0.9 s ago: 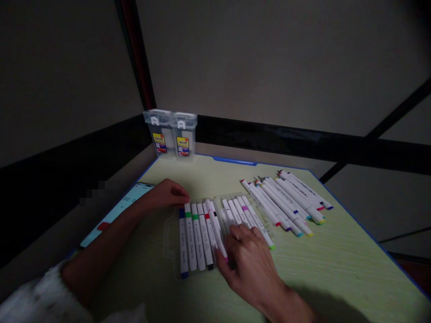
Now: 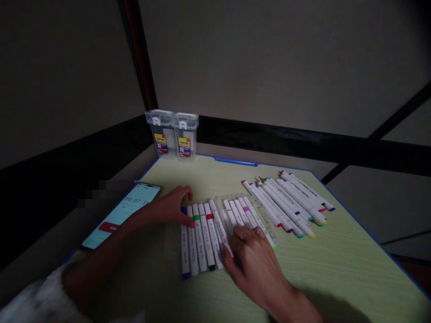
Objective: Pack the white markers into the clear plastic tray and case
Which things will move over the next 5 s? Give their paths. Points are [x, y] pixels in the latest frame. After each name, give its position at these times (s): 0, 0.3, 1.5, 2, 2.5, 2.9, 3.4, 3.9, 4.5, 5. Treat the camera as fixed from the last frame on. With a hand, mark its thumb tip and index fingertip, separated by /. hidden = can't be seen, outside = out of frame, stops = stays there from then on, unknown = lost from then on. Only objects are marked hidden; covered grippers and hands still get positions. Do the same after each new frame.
white marker with pink end: [220, 231] [221, 231] [228, 226] [231, 230] [232, 230] [233, 231] [227, 228] stops
left hand: [194, 226]/[191, 203] [195, 235]/[198, 202] [201, 235]/[206, 200] [218, 231]/[226, 209] [217, 223]/[228, 213] [216, 220]/[228, 213] [195, 198]/[205, 202] [194, 203]/[204, 208] [202, 202]/[205, 204] [205, 200]/[203, 201]
right hand: [228, 246]/[230, 259] [228, 247]/[229, 260] [236, 242]/[240, 253] [233, 257]/[240, 268] [239, 256]/[231, 239] [234, 263]/[232, 244] [235, 271]/[225, 252] [234, 270]/[222, 257] stops

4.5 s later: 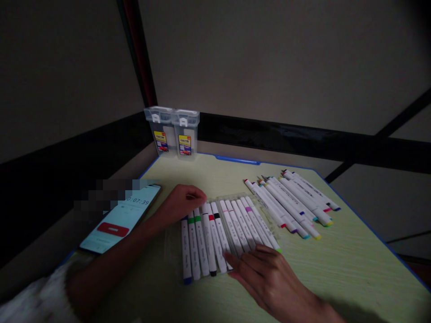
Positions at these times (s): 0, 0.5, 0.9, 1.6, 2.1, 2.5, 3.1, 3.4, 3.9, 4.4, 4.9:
white marker with black end: [209, 239] [211, 238] [221, 232] [229, 226] [235, 228] [234, 224] stops
left hand: [203, 201]/[206, 204] [207, 200]/[205, 201] [209, 200]/[206, 204] [211, 204]/[218, 190] [204, 200]/[212, 190] [206, 202]/[214, 193] [205, 205]/[214, 195] [205, 206]/[214, 197] [206, 210]/[214, 202] [208, 209]/[215, 199] [211, 202]/[214, 198]
right hand: [235, 272]/[224, 258] [236, 272]/[224, 259] [241, 273]/[230, 267] [241, 260]/[236, 264] [239, 261]/[238, 266] [234, 270]/[228, 263] [236, 267]/[227, 260] [238, 264]/[228, 258] [238, 263]/[228, 255] stops

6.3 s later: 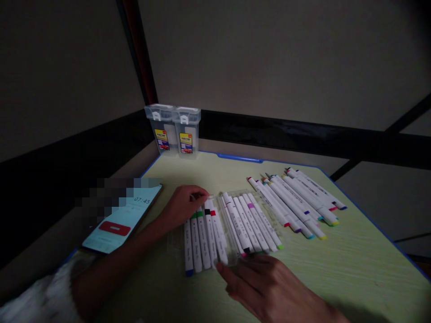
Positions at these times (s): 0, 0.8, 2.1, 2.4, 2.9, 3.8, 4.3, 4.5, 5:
clear plastic marker case: [226, 230] [226, 230] [226, 230] [226, 230] [226, 230] [227, 232] [229, 241] stops
white marker with black band: [211, 233] [211, 235] [211, 247] stops
left hand: [205, 198]/[210, 199] [205, 203]/[209, 202] [197, 196]/[202, 198] [195, 194]/[202, 197] [201, 195]/[206, 200] [207, 194]/[210, 193] [211, 193]/[216, 196] [211, 192]/[216, 197] [213, 196]/[218, 201]
right hand: [232, 289]/[216, 267] [228, 291]/[217, 263] [237, 282]/[217, 266] [244, 279]/[216, 263] [246, 278]/[216, 263] [279, 239]/[264, 229] [267, 219]/[253, 202] [265, 220]/[252, 203] [260, 219]/[248, 205]

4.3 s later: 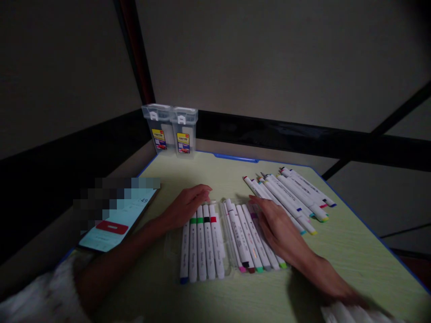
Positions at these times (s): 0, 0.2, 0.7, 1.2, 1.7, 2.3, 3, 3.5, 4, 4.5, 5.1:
white marker with purple band: [263, 239] [263, 239] [263, 239] [263, 236] [263, 234] [250, 239] [245, 239] [244, 230] [239, 219] [223, 228] [219, 233]
left hand: [208, 192]/[213, 195] [208, 191]/[213, 196] [210, 194]/[215, 200] [209, 195]/[215, 206] [210, 196]/[215, 208] [222, 217]/[228, 208] [222, 225]/[225, 222] [222, 223]/[224, 214] [213, 197]/[211, 194] [212, 194]/[214, 195] [211, 197]/[213, 199]
right hand: [262, 216]/[249, 200] [260, 217]/[247, 201] [255, 216]/[244, 203] [258, 215]/[249, 202] [251, 219]/[251, 202] [246, 238]/[242, 246] [240, 241]/[238, 244] [250, 237]/[239, 232] [260, 243]/[245, 227] [249, 279]/[229, 274] [232, 284]/[227, 284]

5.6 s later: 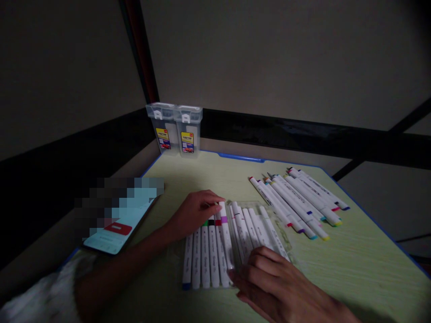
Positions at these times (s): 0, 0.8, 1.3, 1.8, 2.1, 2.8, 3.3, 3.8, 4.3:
white marker with purple band: [228, 240] [229, 243] [229, 244] [229, 245] [228, 245] [229, 246] [229, 246] [229, 247] [219, 249]
left hand: [220, 207]/[227, 205] [217, 212]/[229, 207] [214, 216]/[230, 224] [213, 216]/[227, 226] [211, 217]/[226, 228] [218, 215]/[229, 217] [217, 214]/[227, 212] [219, 215]/[227, 217] [219, 215]/[228, 218]
right hand: [239, 290]/[230, 284] [239, 286]/[228, 280] [239, 286]/[228, 278] [239, 280]/[238, 285] [238, 278]/[242, 288] [236, 281]/[238, 288] [235, 285]/[236, 287] [235, 287]/[234, 285] [251, 261]/[242, 265]

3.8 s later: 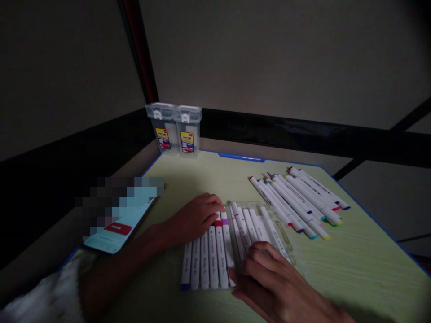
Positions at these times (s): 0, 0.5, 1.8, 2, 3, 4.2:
clear plastic marker case: [230, 244] [230, 244] [225, 246] [224, 246] [216, 248] [215, 248]
white marker with purple band: [228, 247] [209, 251] stops
white marker with mint end: [253, 231] [253, 231] [253, 231] [253, 231] [253, 231] [238, 253]
left hand: [218, 215]/[227, 217] [219, 214]/[228, 218] [204, 210]/[217, 222] [206, 209]/[215, 221] [207, 208]/[210, 221] [209, 208]/[211, 220]
right hand: [234, 286]/[233, 285] [250, 261]/[242, 265] [269, 224]/[252, 211] [266, 224]/[251, 210] [262, 234]/[243, 215] [250, 233]/[235, 217]

